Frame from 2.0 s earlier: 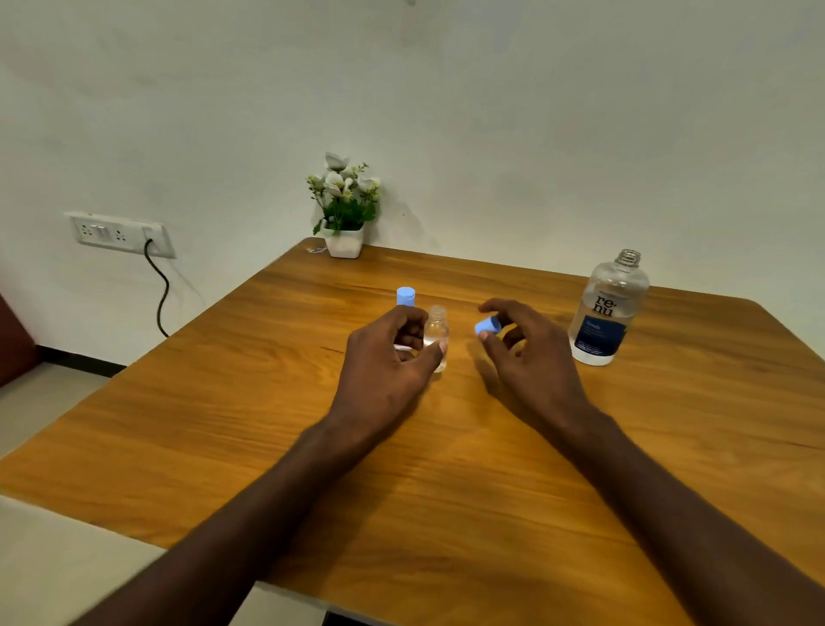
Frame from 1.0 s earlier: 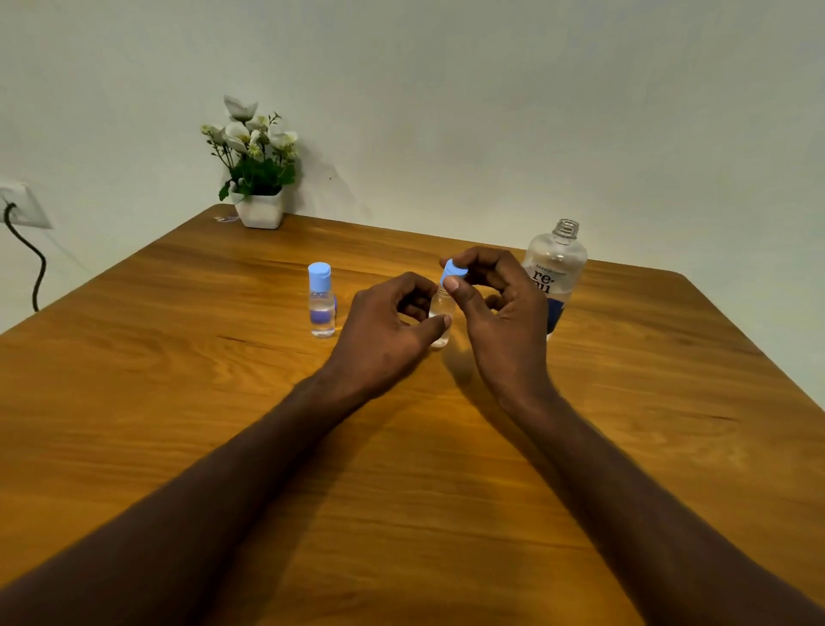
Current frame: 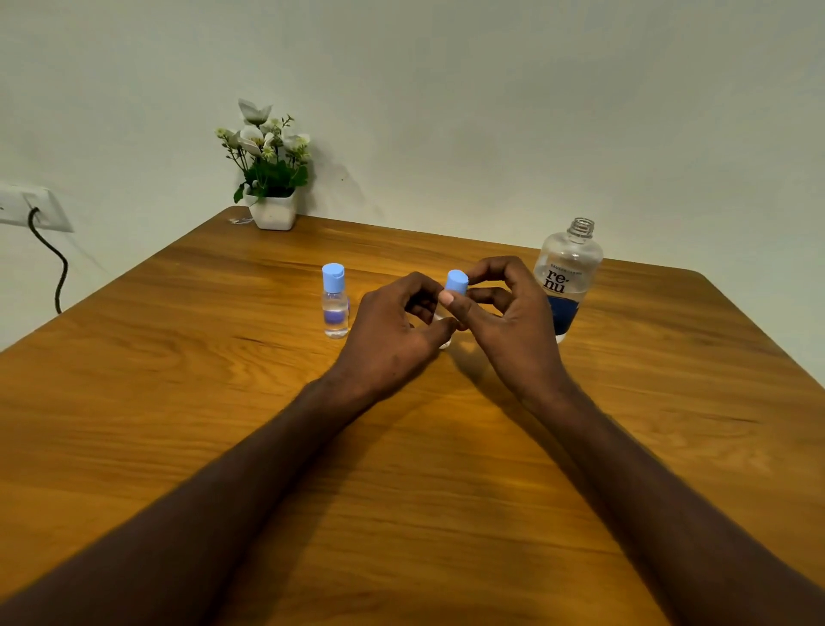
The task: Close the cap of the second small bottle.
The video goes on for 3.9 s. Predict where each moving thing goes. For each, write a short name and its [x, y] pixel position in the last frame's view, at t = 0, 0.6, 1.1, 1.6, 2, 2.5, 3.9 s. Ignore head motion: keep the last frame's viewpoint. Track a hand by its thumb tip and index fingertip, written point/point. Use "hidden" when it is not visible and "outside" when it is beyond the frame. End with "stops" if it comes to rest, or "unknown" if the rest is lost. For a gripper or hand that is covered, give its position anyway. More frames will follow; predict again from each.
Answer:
left hand: [455, 311]/[448, 294] [451, 313]/[445, 294] [454, 315]/[444, 298] [452, 315]/[445, 299] [452, 314]/[445, 299] [453, 318]/[465, 310] [450, 324]/[469, 320]
right hand: [446, 291]/[468, 267] [447, 293]/[461, 270] [449, 292]/[456, 267] [451, 290]/[455, 273] [454, 289]/[454, 273] [468, 278]/[454, 262] [469, 271]/[442, 297]

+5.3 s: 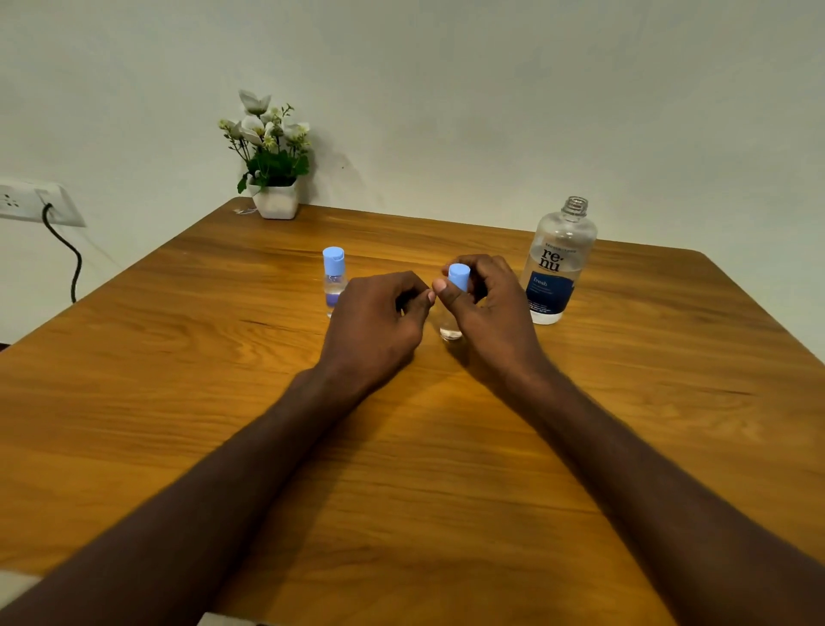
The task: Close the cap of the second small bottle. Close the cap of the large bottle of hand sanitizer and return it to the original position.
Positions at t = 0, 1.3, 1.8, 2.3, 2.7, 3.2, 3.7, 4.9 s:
large clear renu bottle: [557, 262] [557, 262] [547, 259] [509, 254] [507, 254] [510, 254] [511, 253] [499, 256]
dark blue cap: [333, 298] [333, 298] [333, 298] [333, 298] [349, 293] [310, 147] [513, 160] [517, 190]
left hand: [433, 291]/[433, 301] [441, 286]/[445, 281] [274, 214]/[291, 205] [341, 289]/[363, 268] [338, 296]/[363, 283] [312, 161]/[303, 115] [517, 164]/[519, 141] [506, 192]/[526, 180]
right hand: [437, 279]/[446, 265] [542, 237]/[618, 219] [519, 259]/[577, 223] [487, 262]/[532, 220] [484, 262]/[528, 220] [486, 262]/[528, 221] [485, 261]/[528, 224] [474, 265]/[519, 223]

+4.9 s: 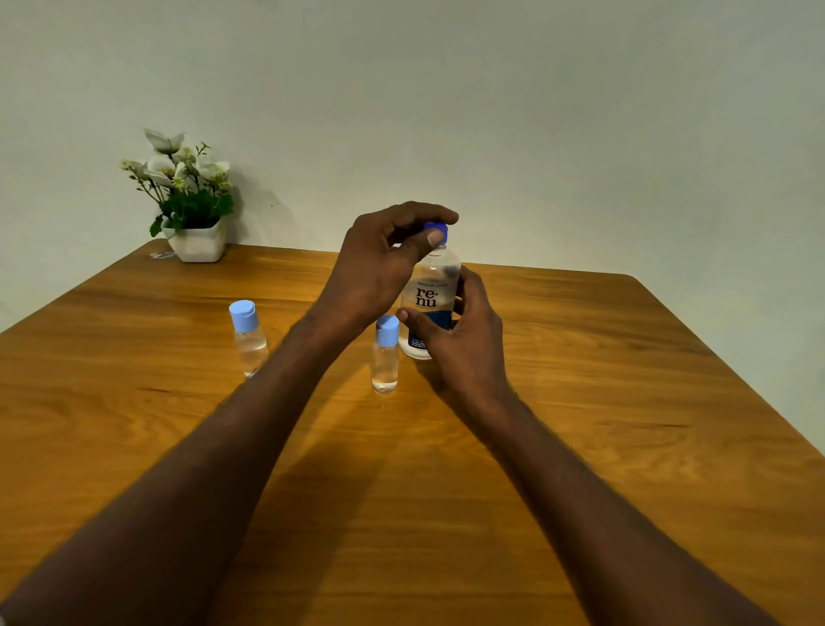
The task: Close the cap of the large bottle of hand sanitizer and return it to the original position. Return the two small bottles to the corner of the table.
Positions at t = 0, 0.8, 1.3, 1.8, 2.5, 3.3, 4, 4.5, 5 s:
large clear renu bottle: [429, 298] [429, 298] [429, 297] [430, 297] [390, 271] [281, 230] [272, 218] stops
dark blue cap: [436, 234] [433, 234] [433, 234] [435, 231] [391, 208] [271, 176] [266, 166] stops
left hand: [428, 234]/[448, 221] [422, 243]/[445, 215] [416, 241]/[443, 214] [387, 211]/[393, 169] [176, 291]/[191, 270] [213, 294]/[222, 296] [219, 297]/[227, 295] [211, 312]/[221, 308] [240, 337]/[228, 308]
right hand: [404, 309]/[449, 262] [403, 308]/[446, 265] [404, 310]/[447, 265] [405, 307]/[447, 264] [365, 286]/[400, 248] [251, 246]/[292, 219] [244, 233]/[293, 212] [302, 274]/[290, 237] [233, 333]/[260, 306]

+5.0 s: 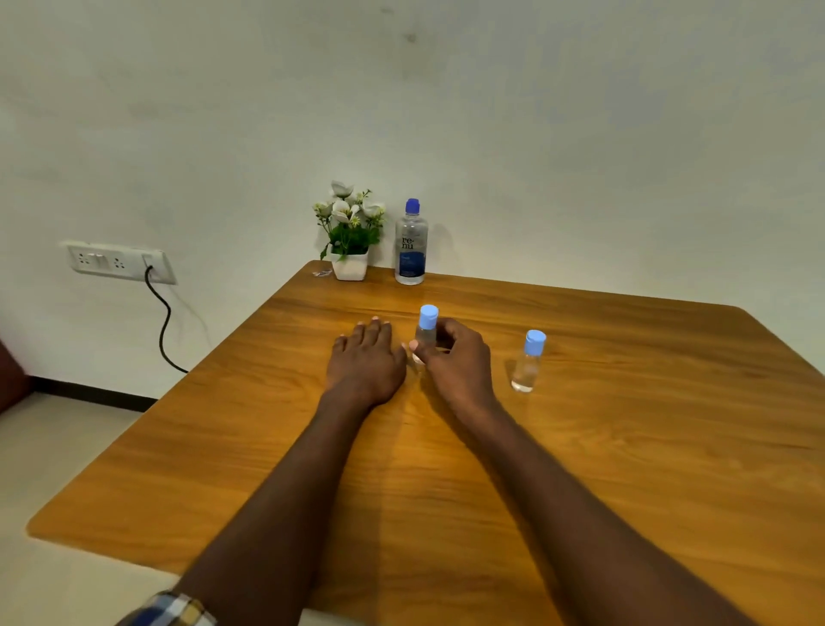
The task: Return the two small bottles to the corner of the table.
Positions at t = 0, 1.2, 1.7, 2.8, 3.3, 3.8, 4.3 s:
small clear bottle: [526, 369] [526, 369] [526, 369] [531, 372] [703, 329] [713, 293] [698, 291]
light blue cap: [534, 342] [534, 342] [534, 342] [539, 345] [725, 306] [723, 278] [708, 273]
small clear bottle with light blue cap: [425, 334] [678, 283] [684, 281] stops
left hand: [403, 343]/[387, 319] [556, 309]/[562, 302] [554, 307]/[561, 300] [525, 322]/[530, 307] [564, 314]/[566, 303] [572, 308]/[568, 304] [575, 304]/[573, 301]
right hand: [411, 339]/[426, 320] [661, 291]/[682, 287] [668, 292]/[688, 296] [513, 376]/[514, 353] [679, 318]/[725, 321] [700, 303]/[723, 300] [700, 304]/[709, 298]

